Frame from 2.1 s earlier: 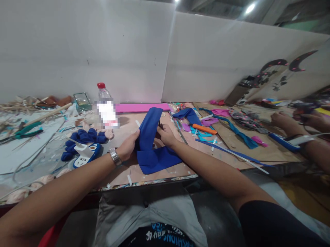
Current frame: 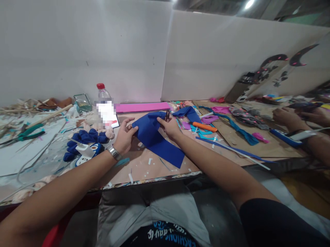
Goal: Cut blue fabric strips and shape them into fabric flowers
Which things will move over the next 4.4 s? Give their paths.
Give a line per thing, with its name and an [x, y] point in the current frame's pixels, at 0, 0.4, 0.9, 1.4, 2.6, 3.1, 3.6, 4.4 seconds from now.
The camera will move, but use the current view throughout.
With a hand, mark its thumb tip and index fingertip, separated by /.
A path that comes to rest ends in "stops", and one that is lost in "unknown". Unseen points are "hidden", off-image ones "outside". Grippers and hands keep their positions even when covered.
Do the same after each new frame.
blue fabric sheet: [152, 134] [152, 132] [154, 130] [152, 137] [151, 139] [151, 141] [150, 141] [155, 142]
left hand: [141, 127]/[135, 119] [143, 128]/[135, 115] [148, 136]/[135, 115] [146, 135]/[140, 118] [139, 140]/[142, 116] [140, 139]/[141, 125] [140, 139]/[141, 124] [147, 132]/[140, 128]
right hand: [155, 118]/[160, 121] [154, 119]/[157, 116] [157, 117]/[162, 105] [155, 120]/[157, 113] unknown

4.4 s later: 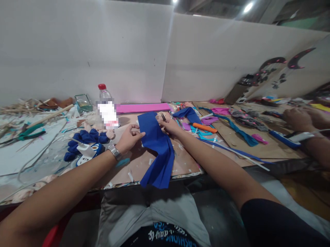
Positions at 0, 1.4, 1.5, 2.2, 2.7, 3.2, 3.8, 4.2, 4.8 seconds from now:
blue fabric sheet: [156, 143] [154, 151] [154, 149] [154, 145] [152, 141] [152, 140] [153, 138] [152, 136] [146, 134]
pink-handled scissors: [164, 119] [157, 127] [158, 127] [163, 121] [165, 120] [166, 119] [167, 119] [166, 119] [164, 120]
left hand: [148, 133]/[141, 129] [141, 126]/[138, 117] [141, 126]/[138, 117] [144, 135]/[135, 119] [143, 134]/[136, 119] [146, 136]/[142, 127] [147, 136]/[143, 129] [149, 138]/[145, 130] [146, 135]/[140, 124]
right hand: [156, 119]/[159, 123] [153, 130]/[150, 133] [152, 130]/[151, 133] [156, 129]/[154, 122] [157, 127]/[155, 118] unknown

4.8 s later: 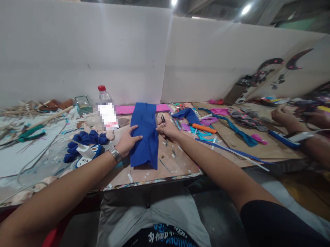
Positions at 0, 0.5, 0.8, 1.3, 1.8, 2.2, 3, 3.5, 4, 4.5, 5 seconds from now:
blue fabric sheet: [145, 135] [149, 135] [149, 135] [149, 136] [148, 135] [146, 134] [152, 134] [148, 129] [147, 127] [142, 124] [142, 123]
pink-handled scissors: [163, 121] [167, 119] [168, 118] [167, 119] [167, 119] [162, 122] [169, 117] [167, 119] [163, 122] [159, 126] [159, 127]
left hand: [145, 136]/[139, 125] [146, 137]/[141, 127] [145, 137]/[140, 127] [147, 139]/[142, 127] [146, 137]/[140, 126] [143, 133]/[137, 122] [150, 144]/[149, 132] [143, 135]/[139, 119] [140, 131]/[139, 122] stops
right hand: [154, 129]/[159, 123] [157, 124]/[162, 121] [159, 124]/[162, 121] [158, 121]/[158, 121] [157, 125]/[158, 117] [154, 129]/[154, 122] [159, 121]/[161, 115] [156, 124]/[159, 116] unknown

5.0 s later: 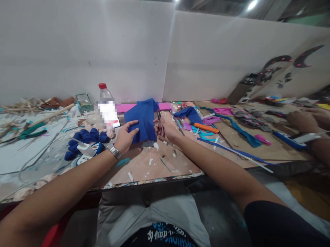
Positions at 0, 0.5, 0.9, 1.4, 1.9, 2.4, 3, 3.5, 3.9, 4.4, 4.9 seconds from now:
pink-handled scissors: [160, 126] [152, 147] [151, 147] [153, 144] [152, 144] [153, 143] [153, 142] [153, 140] [153, 141] [153, 141] [152, 144]
left hand: [140, 129]/[138, 121] [138, 127]/[135, 119] [140, 129]/[135, 119] [140, 129]/[135, 119] [140, 129]/[135, 120] [141, 129]/[136, 120] [140, 129]/[136, 119] [139, 128]/[135, 117] stops
right hand: [160, 114]/[154, 122] [150, 144]/[147, 148] [151, 142]/[146, 147] [149, 137]/[147, 142] [149, 137]/[148, 142] [148, 137]/[148, 141] [149, 136]/[148, 141] [149, 132]/[147, 138] [149, 133]/[148, 139] [149, 134]/[148, 140] [149, 136]/[146, 142]

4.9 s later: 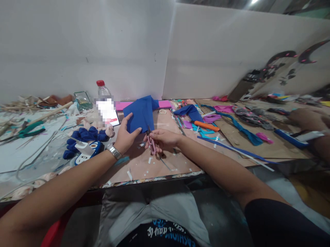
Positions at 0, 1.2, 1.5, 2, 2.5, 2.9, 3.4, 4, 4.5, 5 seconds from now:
right hand: [148, 135]/[146, 140] [150, 140]/[144, 143] [150, 142]/[143, 145] [150, 141]/[145, 144] stops

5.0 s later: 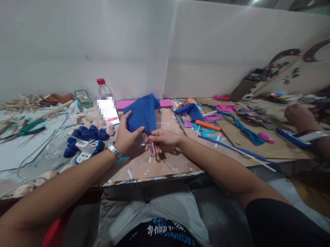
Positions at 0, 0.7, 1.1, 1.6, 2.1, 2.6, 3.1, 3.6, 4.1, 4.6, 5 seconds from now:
right hand: [149, 138]/[147, 142] [148, 139]/[147, 143] [149, 138]/[148, 143] [149, 139]/[148, 143] [150, 138]/[148, 143] [150, 138]/[148, 143] [149, 138]/[148, 143] [149, 137]/[148, 141] [149, 135]/[147, 140] [148, 133]/[146, 138] [148, 131]/[146, 136]

